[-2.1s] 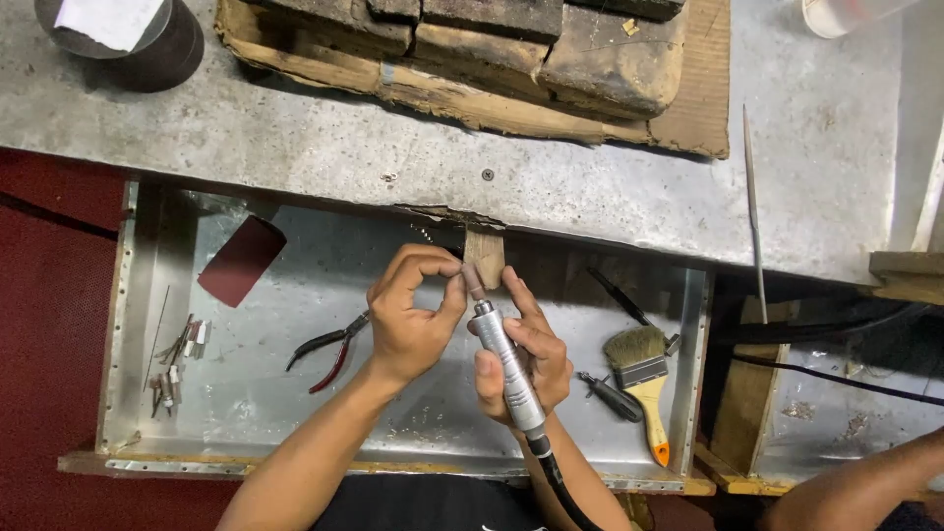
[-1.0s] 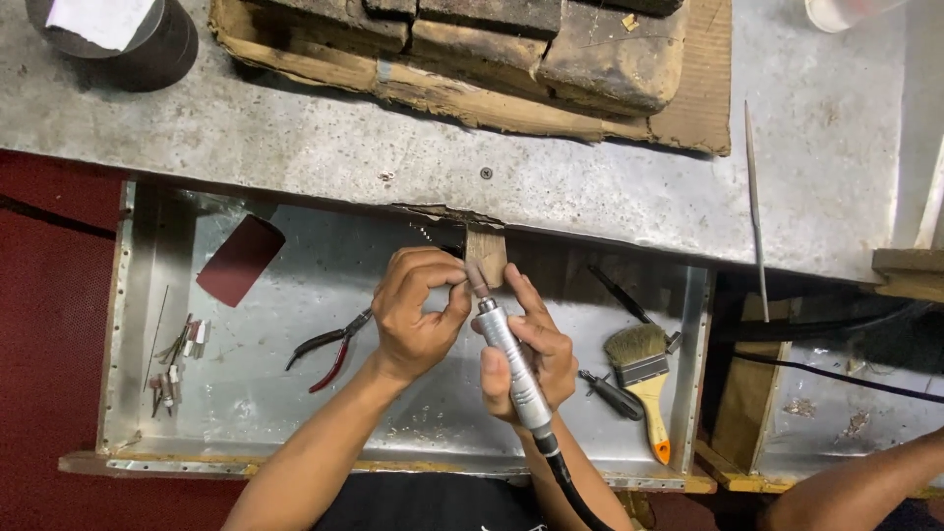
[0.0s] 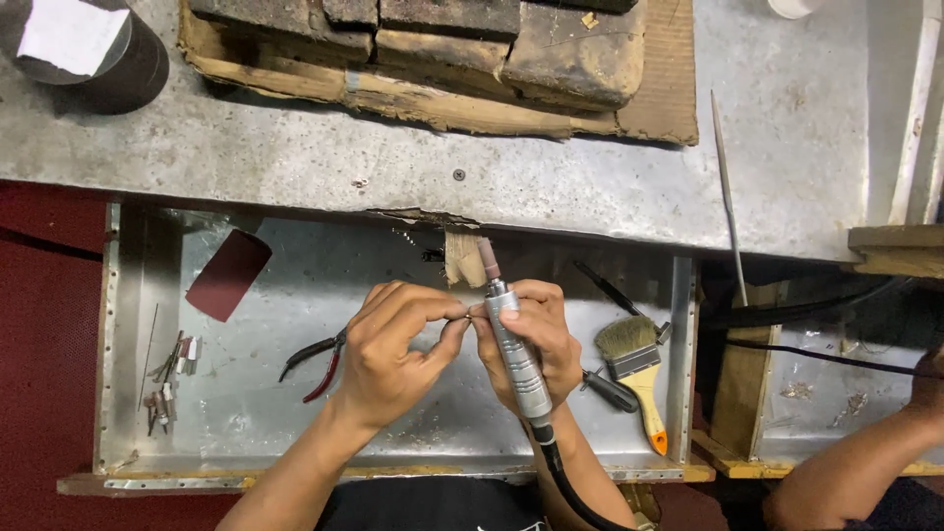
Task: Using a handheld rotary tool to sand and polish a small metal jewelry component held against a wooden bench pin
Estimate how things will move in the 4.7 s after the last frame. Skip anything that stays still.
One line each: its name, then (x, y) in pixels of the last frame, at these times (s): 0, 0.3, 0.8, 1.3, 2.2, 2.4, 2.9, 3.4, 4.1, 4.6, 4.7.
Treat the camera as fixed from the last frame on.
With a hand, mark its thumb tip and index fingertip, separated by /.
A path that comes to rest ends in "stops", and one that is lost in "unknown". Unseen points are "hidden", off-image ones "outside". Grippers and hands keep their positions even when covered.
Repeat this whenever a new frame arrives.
silver rotary tool handpiece: (516, 354) (512, 352) (485, 358) (487, 352) (482, 353) (483, 353) (481, 349) (486, 357) (485, 365) (509, 346) (507, 346)
small metal jewelry component: (469, 316) (448, 290) (439, 273) (444, 272) (440, 273) (441, 274) (439, 275) (444, 276) (437, 273) (459, 295) (458, 294)
left hand: (463, 316)/(465, 315) (440, 293)/(441, 295) (442, 271)/(436, 278) (442, 268)/(437, 277) (440, 269)/(438, 278) (440, 270)/(439, 277) (441, 271)/(437, 279) (440, 270)/(439, 277) (441, 272)/(437, 278) (455, 289)/(451, 288) (454, 288)/(450, 288)
right hand: (472, 319)/(499, 319) (467, 360)/(491, 316) (456, 348)/(480, 321) (458, 339)/(482, 315) (451, 343)/(478, 317) (450, 342)/(478, 315) (450, 343)/(477, 314) (456, 342)/(480, 317) (457, 352)/(480, 329) (477, 333)/(506, 298) (474, 332)/(503, 299)

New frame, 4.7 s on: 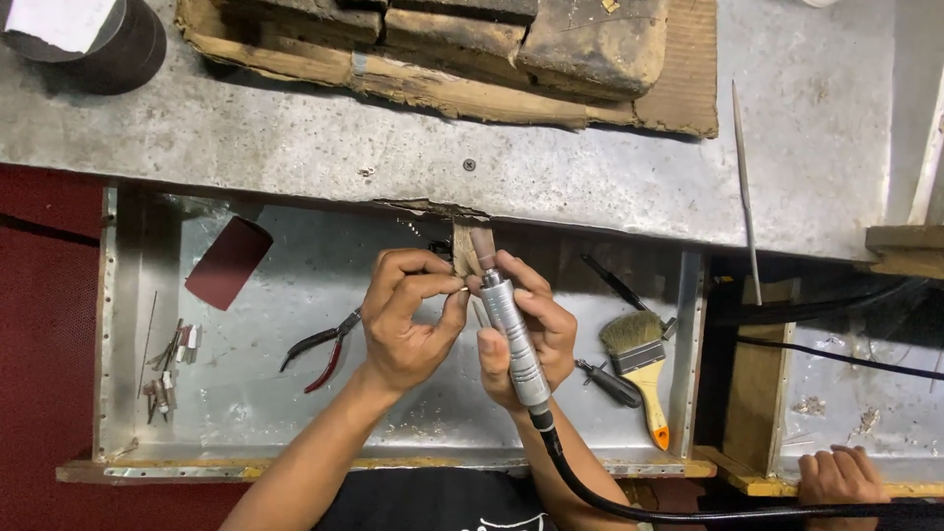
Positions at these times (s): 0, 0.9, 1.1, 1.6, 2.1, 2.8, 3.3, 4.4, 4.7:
silver rotary tool handpiece: (516, 344) (495, 362) (498, 359) (509, 359) (503, 360) (501, 361) (526, 343) (506, 358) (503, 358)
small metal jewelry component: (466, 289) (443, 268) (450, 268) (449, 266) (444, 268) (442, 270) (471, 312) (448, 267) (446, 264)
left hand: (462, 283)/(458, 283) (447, 271)/(443, 279) (449, 268)/(443, 274) (445, 266)/(445, 264) (448, 267)/(449, 262) (449, 267)/(449, 267) (466, 307)/(468, 310) (437, 266)/(442, 265) (436, 260)/(440, 261)
right hand: (483, 329)/(513, 296) (467, 348)/(490, 323) (470, 345)/(492, 322) (478, 348)/(499, 318) (473, 347)/(494, 320) (472, 349)/(491, 322) (470, 320)/(502, 300) (475, 351)/(496, 314) (472, 346)/(494, 314)

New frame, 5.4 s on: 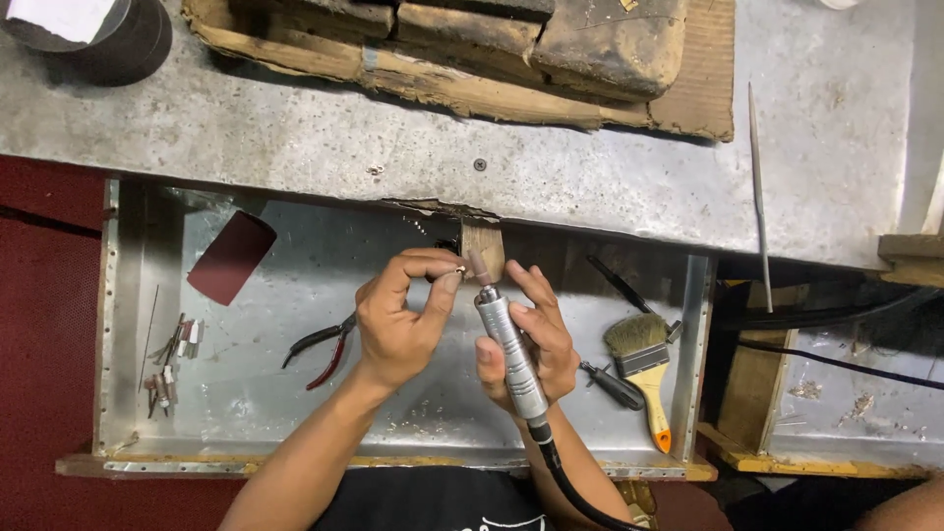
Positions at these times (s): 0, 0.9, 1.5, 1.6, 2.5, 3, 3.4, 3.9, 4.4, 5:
silver rotary tool handpiece: (512, 354) (505, 348) (498, 352) (513, 346) (532, 343) (494, 353) (492, 348) (492, 344) (499, 348) (537, 336)
small metal jewelry component: (460, 268) (459, 264) (454, 264) (462, 274) (475, 307) (448, 268) (449, 267) (451, 265) (456, 266) (472, 291)
left hand: (453, 268)/(452, 268) (453, 266)/(450, 263) (450, 263)/(449, 262) (457, 271)/(455, 273) (467, 305)/(466, 310) (448, 263)/(446, 274) (449, 265)/(447, 272) (448, 264)/(445, 272) (453, 264)/(450, 273) (452, 279)/(450, 293)
right hand: (479, 340)/(509, 309) (471, 333)/(503, 303) (465, 336)/(498, 306) (477, 331)/(510, 301) (482, 318)/(509, 304) (457, 347)/(484, 308) (453, 334)/(481, 302) (453, 329)/(482, 300) (458, 332)/(488, 302) (493, 316)/(518, 294)

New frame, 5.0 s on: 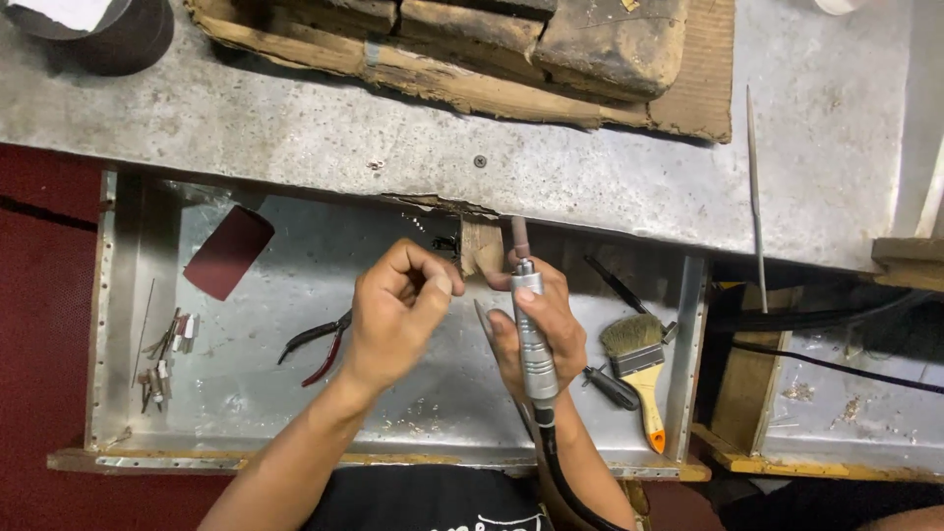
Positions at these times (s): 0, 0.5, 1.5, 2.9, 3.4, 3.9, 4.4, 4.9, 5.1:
silver rotary tool handpiece: (534, 333) (545, 332) (549, 330) (508, 344) (499, 343) (499, 344) (511, 338) (515, 342) (504, 347)
small metal jewelry component: (470, 288) (484, 311) (478, 327) (455, 257) (450, 260) (449, 261) (467, 279) (455, 267) (453, 265)
left hand: (450, 276)/(448, 290) (476, 306)/(476, 303) (476, 326)/(472, 331) (447, 262)/(443, 256) (454, 265)/(450, 254) (449, 264)/(446, 256) (468, 283)/(465, 274) (450, 266)/(440, 253) (455, 263)/(442, 251)
right hand: (491, 312)/(516, 291) (488, 313)/(519, 290) (482, 327)/(531, 291) (473, 333)/(505, 302) (467, 332)/(496, 302) (463, 331)/(493, 302) (476, 324)/(511, 291) (484, 332)/(512, 299) (472, 338)/(501, 304)

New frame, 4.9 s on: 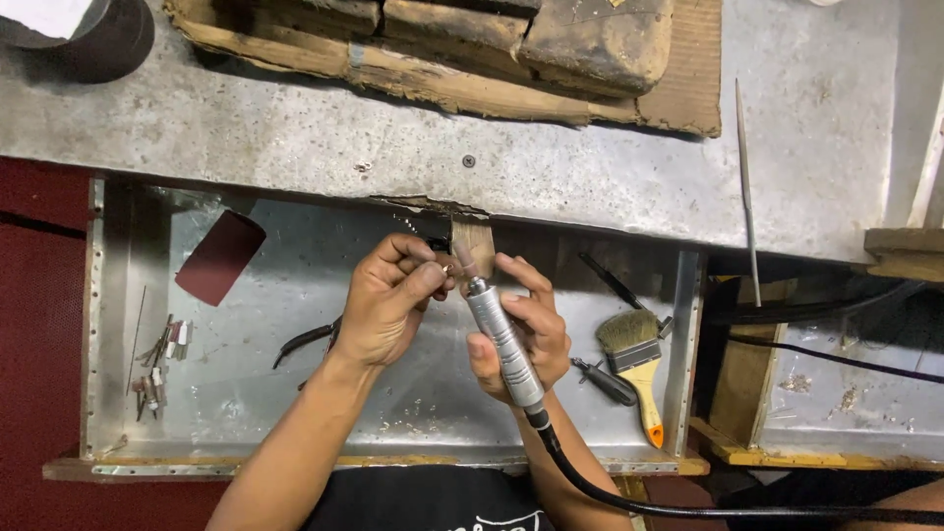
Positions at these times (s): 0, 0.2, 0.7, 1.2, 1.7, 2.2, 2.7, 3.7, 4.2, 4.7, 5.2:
silver rotary tool handpiece: (506, 344) (495, 349) (498, 353) (508, 347) (497, 349) (498, 347) (532, 347) (499, 355) (489, 352) (488, 352) (514, 357)
small metal jewelry component: (445, 268) (444, 268) (441, 265) (449, 268) (443, 267) (450, 269) (468, 305) (445, 269) (438, 267) (438, 267) (463, 312)
left hand: (440, 268)/(430, 255) (445, 265)/(432, 253) (442, 263)/(432, 254) (442, 266)/(430, 257) (444, 262)/(432, 255) (441, 266)/(430, 257) (464, 301)/(468, 294) (437, 269)/(436, 276) (435, 266)/(437, 269) (434, 266)/(435, 269) (458, 307)/(460, 309)
right hand: (474, 335)/(502, 300) (463, 340)/(491, 306) (465, 344)/(490, 311) (474, 333)/(501, 304) (465, 335)/(491, 307) (467, 334)/(495, 306) (475, 318)/(514, 311) (465, 357)/(490, 308) (454, 342)/(480, 306) (453, 343)/(481, 305) (459, 324)/(489, 328)

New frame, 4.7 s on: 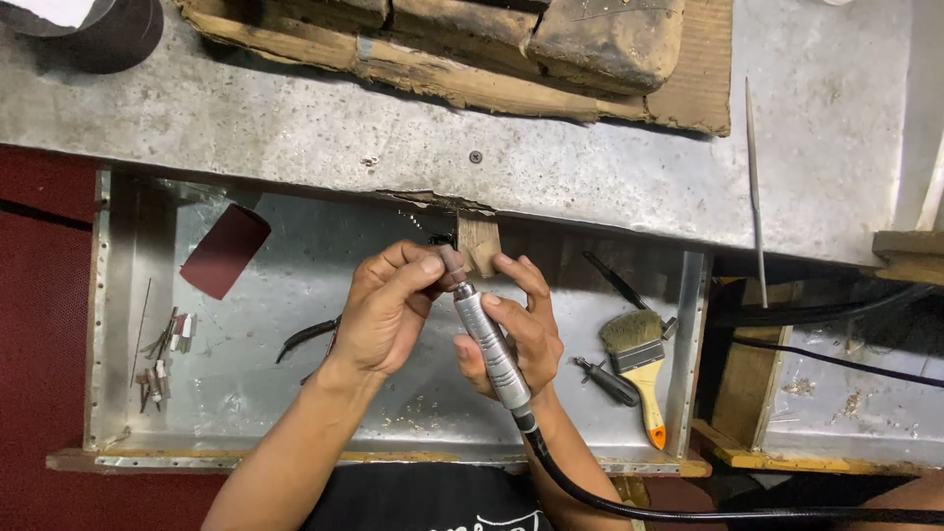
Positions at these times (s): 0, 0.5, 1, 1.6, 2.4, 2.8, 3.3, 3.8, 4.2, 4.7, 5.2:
silver rotary tool handpiece: (493, 348) (519, 354) (540, 350) (499, 349) (516, 342) (525, 349) (507, 349) (502, 350) (510, 347) (500, 352) (538, 351)
small metal jewelry component: (443, 263) (468, 308) (476, 311) (446, 263) (451, 264) (470, 293) (446, 271) (448, 270) (453, 267) (448, 271) hidden
left hand: (439, 262)/(440, 265) (462, 303)/(464, 306) (473, 307)/(477, 306) (447, 260)/(447, 265) (448, 267)/(445, 273) (472, 301)/(465, 291) (446, 269)/(439, 234) (447, 269)/(446, 236) (448, 267)/(447, 236) (446, 268)/(448, 235) (341, 158)/(323, 134)
right hand: (457, 339)/(485, 301) (464, 320)/(494, 324) (482, 315)/(516, 316) (464, 345)/(493, 307) (479, 331)/(512, 295) (488, 341)/(520, 301) (471, 344)/(497, 307) (466, 343)/(492, 305) (474, 337)/(503, 301) (463, 342)/(494, 307) (510, 337)/(536, 309)

